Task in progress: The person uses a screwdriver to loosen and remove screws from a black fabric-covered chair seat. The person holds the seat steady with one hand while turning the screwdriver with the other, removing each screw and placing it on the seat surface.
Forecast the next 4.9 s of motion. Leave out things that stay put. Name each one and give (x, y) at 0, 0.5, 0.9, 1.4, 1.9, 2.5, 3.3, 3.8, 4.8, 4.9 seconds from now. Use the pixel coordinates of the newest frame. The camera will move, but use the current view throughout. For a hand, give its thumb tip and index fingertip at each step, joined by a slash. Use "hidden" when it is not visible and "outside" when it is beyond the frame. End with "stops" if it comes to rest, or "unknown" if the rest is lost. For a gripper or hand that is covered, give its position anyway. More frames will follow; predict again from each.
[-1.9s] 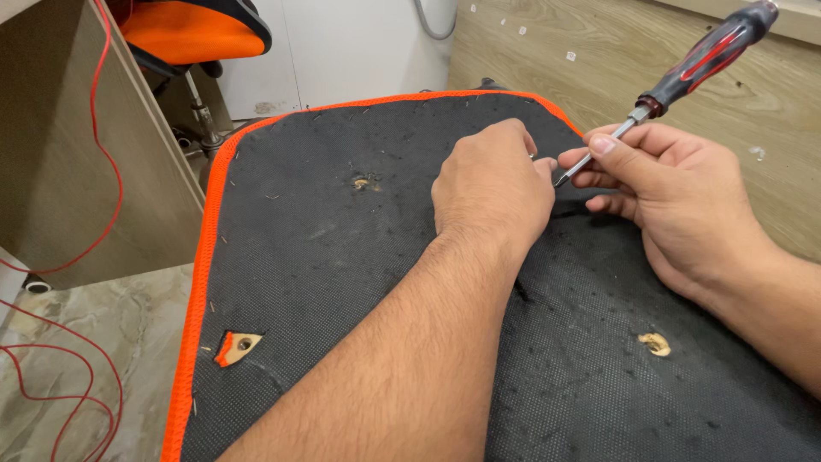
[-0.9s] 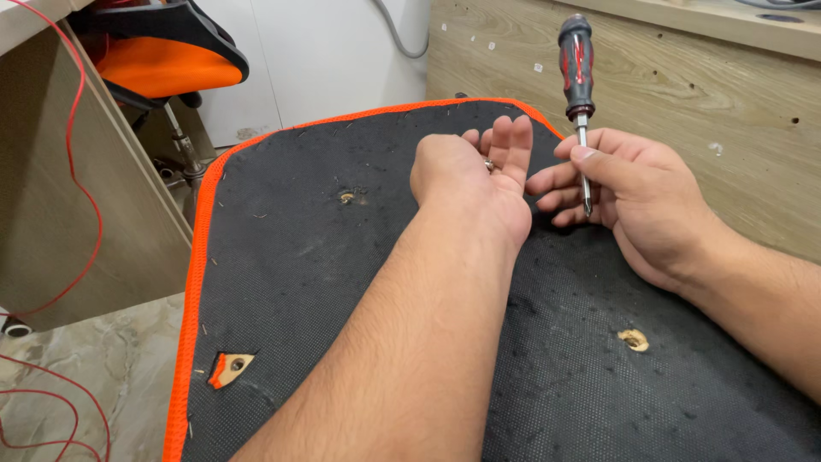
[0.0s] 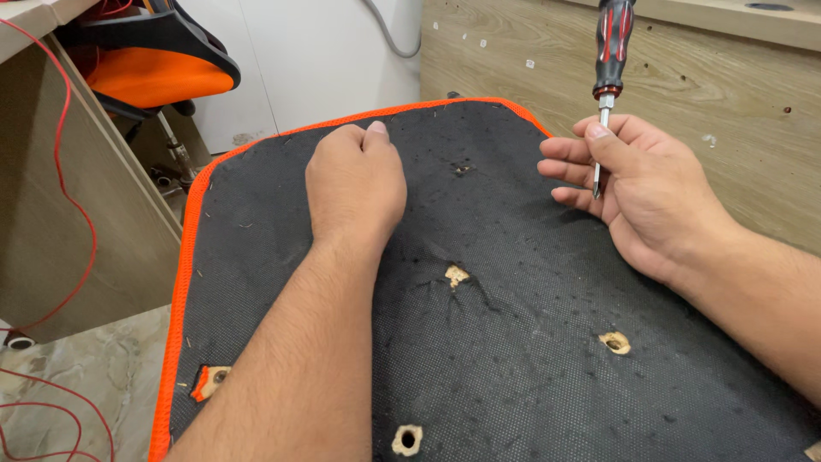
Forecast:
red and black screwdriver: (608, 85) (629, 90) (540, 76) (540, 82) (522, 90) (499, 100) (627, 95) (631, 89) (608, 93) (606, 94)
small metal screw: hidden hidden (448, 166) (448, 172) (430, 160) (425, 153) (492, 177) (526, 190) stops
left hand: (373, 127)/(384, 160) (455, 163)/(450, 166) (455, 168)/(448, 169) (459, 174)/(449, 177) (440, 160)/(423, 162) (435, 152)/(420, 148) (534, 171)/(513, 169) (528, 201)/(519, 181) (524, 190)/(523, 183) (526, 191)/(523, 182)
right hand: (594, 125)/(576, 131) (559, 130)/(540, 137) (494, 121)/(483, 131) (504, 134)/(498, 145) (482, 141)/(473, 148) (475, 158)/(480, 176) (567, 125)/(552, 141) (571, 120)/(556, 138) (559, 133)/(553, 140) (558, 131)/(552, 141)

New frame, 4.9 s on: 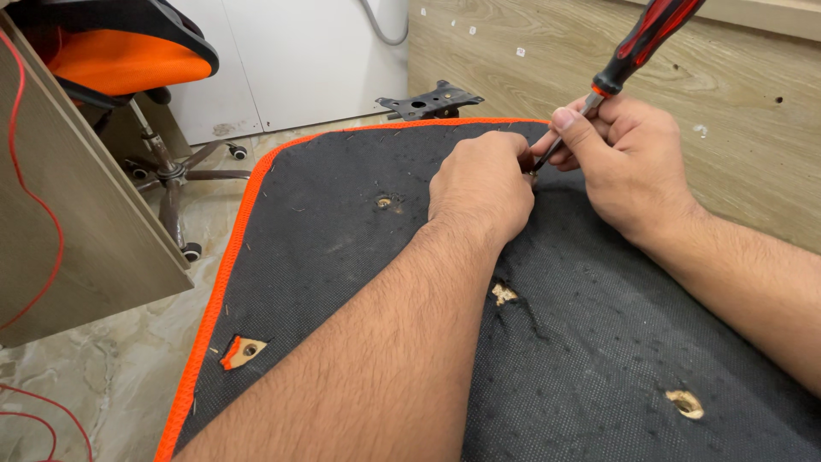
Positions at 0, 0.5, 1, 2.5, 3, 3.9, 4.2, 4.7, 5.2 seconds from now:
left hand: (528, 178)/(524, 169) (517, 197)/(510, 181) (522, 185)/(518, 175) (526, 192)/(510, 185) (529, 188)/(509, 178) (531, 189)/(514, 187) stops

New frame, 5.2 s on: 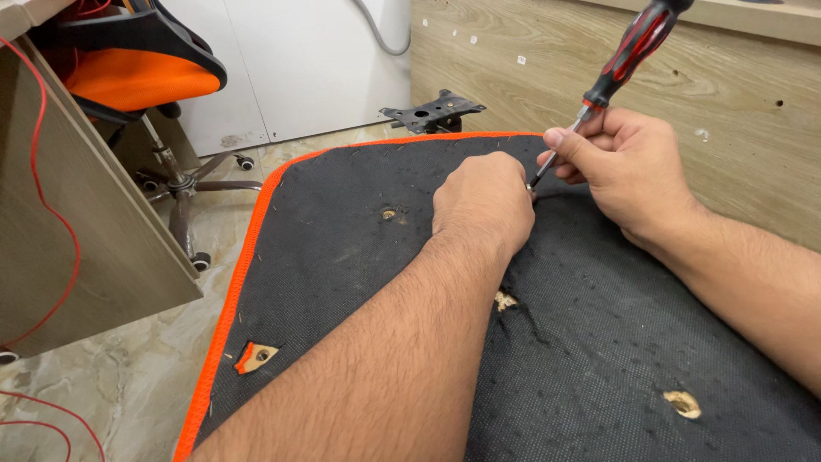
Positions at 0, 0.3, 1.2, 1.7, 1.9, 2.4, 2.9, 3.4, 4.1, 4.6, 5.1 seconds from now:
red and black screwdriver: (605, 87) (607, 89) (580, 87) (585, 87) (584, 87) (590, 88) (584, 88) (592, 89) (589, 93) (581, 93) (590, 89)
right hand: (557, 136)/(557, 142) (560, 133)/(560, 147) (546, 137)/(543, 144) (551, 134)/(543, 134) (547, 135)/(542, 140) (551, 136)/(538, 139) (547, 135)/(548, 144) (557, 129)/(546, 133) (548, 134)/(545, 144) (551, 132)/(542, 144) (559, 123)/(553, 130)

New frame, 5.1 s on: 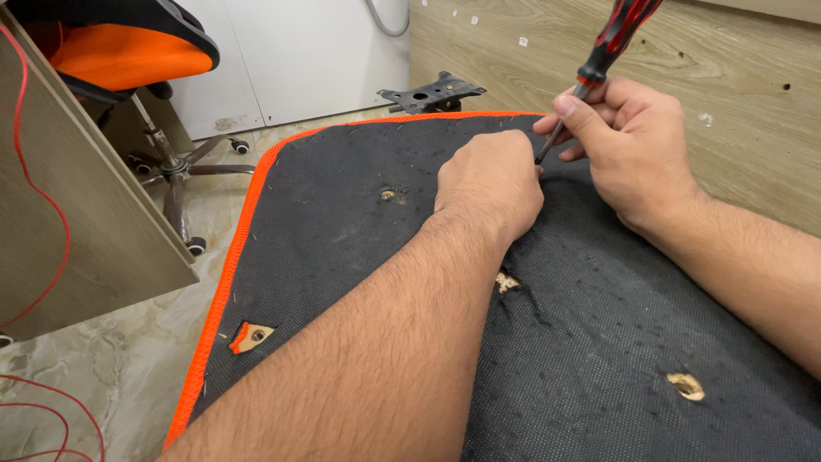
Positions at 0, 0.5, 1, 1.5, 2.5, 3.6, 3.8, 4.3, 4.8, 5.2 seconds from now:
red and black screwdriver: (598, 64) (606, 67) (593, 60) (600, 62) (586, 58) (592, 58) (593, 60) (583, 59) (579, 60) (576, 60)
left hand: (537, 177)/(517, 177) (525, 194)/(516, 180) (530, 185)/(516, 173) (519, 185)/(523, 173) (534, 182)/(516, 174) stops
right hand: (564, 101)/(558, 108) (565, 103)/(564, 112) (564, 95)/(556, 95) (564, 96)/(559, 103) (556, 102)/(556, 112) (556, 102)/(552, 119) (555, 100)/(545, 113) (555, 104)/(543, 111) (546, 104)/(544, 121) (545, 107)/(545, 118)

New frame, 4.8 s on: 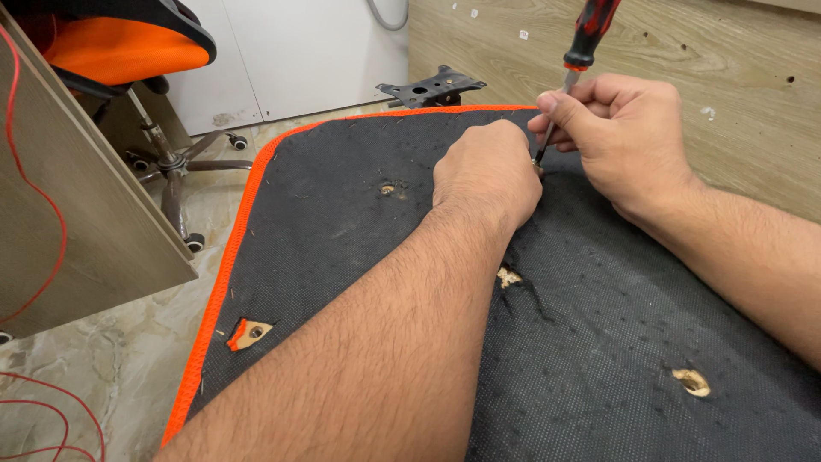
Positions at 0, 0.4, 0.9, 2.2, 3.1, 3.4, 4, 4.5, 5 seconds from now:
red and black screwdriver: (582, 50) (580, 50) (581, 51) (577, 49) (572, 50) (583, 51) (590, 55) (602, 60) (585, 54)
right hand: (548, 95)/(546, 113) (547, 98)/(547, 110) (541, 104)/(547, 110) (550, 100)/(542, 100) (543, 108)/(531, 115) (553, 112)/(546, 107) (549, 107)/(554, 121) (559, 95)/(555, 117) (557, 103)/(542, 111)

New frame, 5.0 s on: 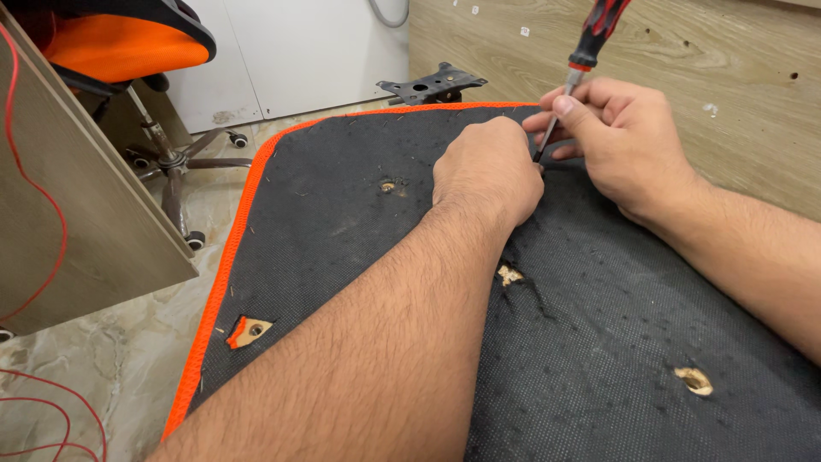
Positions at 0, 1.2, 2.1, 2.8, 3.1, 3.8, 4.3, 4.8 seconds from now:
red and black screwdriver: (588, 50) (597, 51) (555, 84) (546, 111) (543, 151) (546, 150) (552, 125) (549, 130)
right hand: (558, 99)/(543, 108) (559, 90)/(558, 90) (564, 100)/(554, 130) (563, 126)/(562, 157) (557, 159)/(568, 179) (560, 157)/(573, 180) (578, 141)/(592, 171) (570, 141)/(581, 169)

